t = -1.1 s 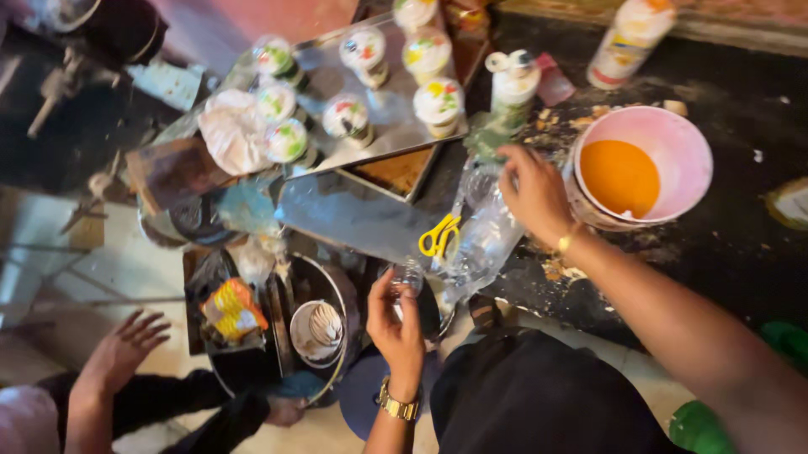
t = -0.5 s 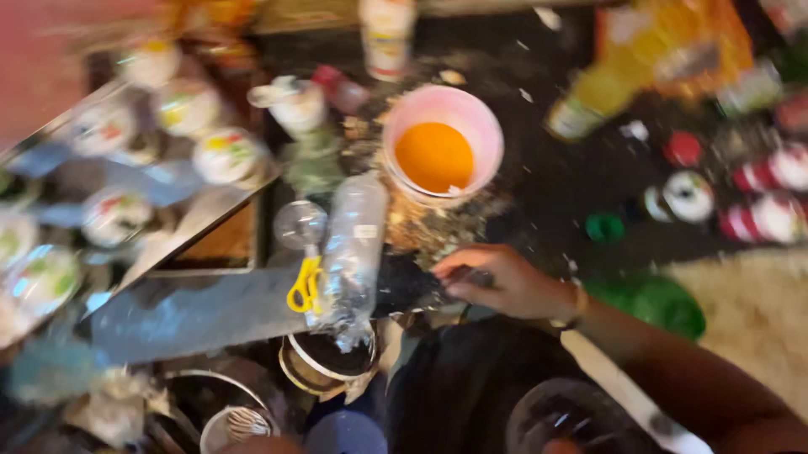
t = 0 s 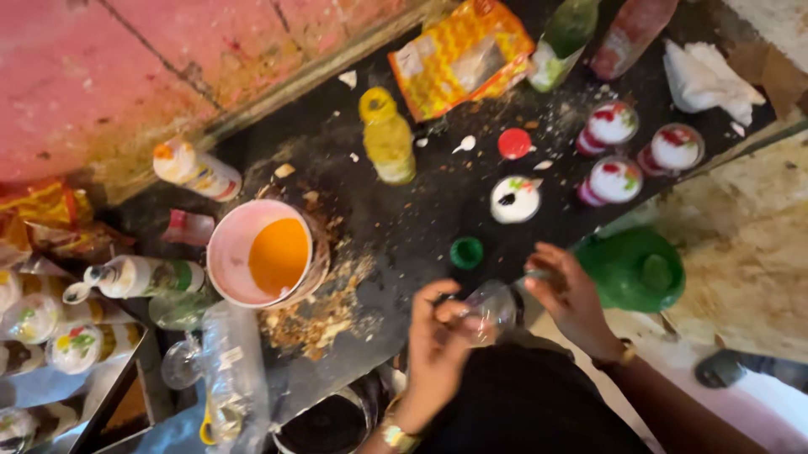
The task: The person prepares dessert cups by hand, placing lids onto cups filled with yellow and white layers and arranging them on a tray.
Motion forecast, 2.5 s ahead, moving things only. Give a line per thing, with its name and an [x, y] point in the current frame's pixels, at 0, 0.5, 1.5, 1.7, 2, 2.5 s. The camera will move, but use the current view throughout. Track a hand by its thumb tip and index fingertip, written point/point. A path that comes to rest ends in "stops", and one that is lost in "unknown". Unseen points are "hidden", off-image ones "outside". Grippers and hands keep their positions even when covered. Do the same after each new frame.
clear plastic dome lid: [489, 310] [555, 332] outside outside outside outside
cream dessert cup with black, green and red toppings: [515, 199] [499, 200] [687, 117] [695, 109] [695, 115] [771, 116]
left hand: [470, 322]/[461, 291] [565, 342]/[545, 311] outside outside outside outside
right hand: [528, 282]/[536, 245] [498, 222]/[506, 174] [686, 182]/outside [685, 164]/outside [696, 171]/outside [769, 155]/outside

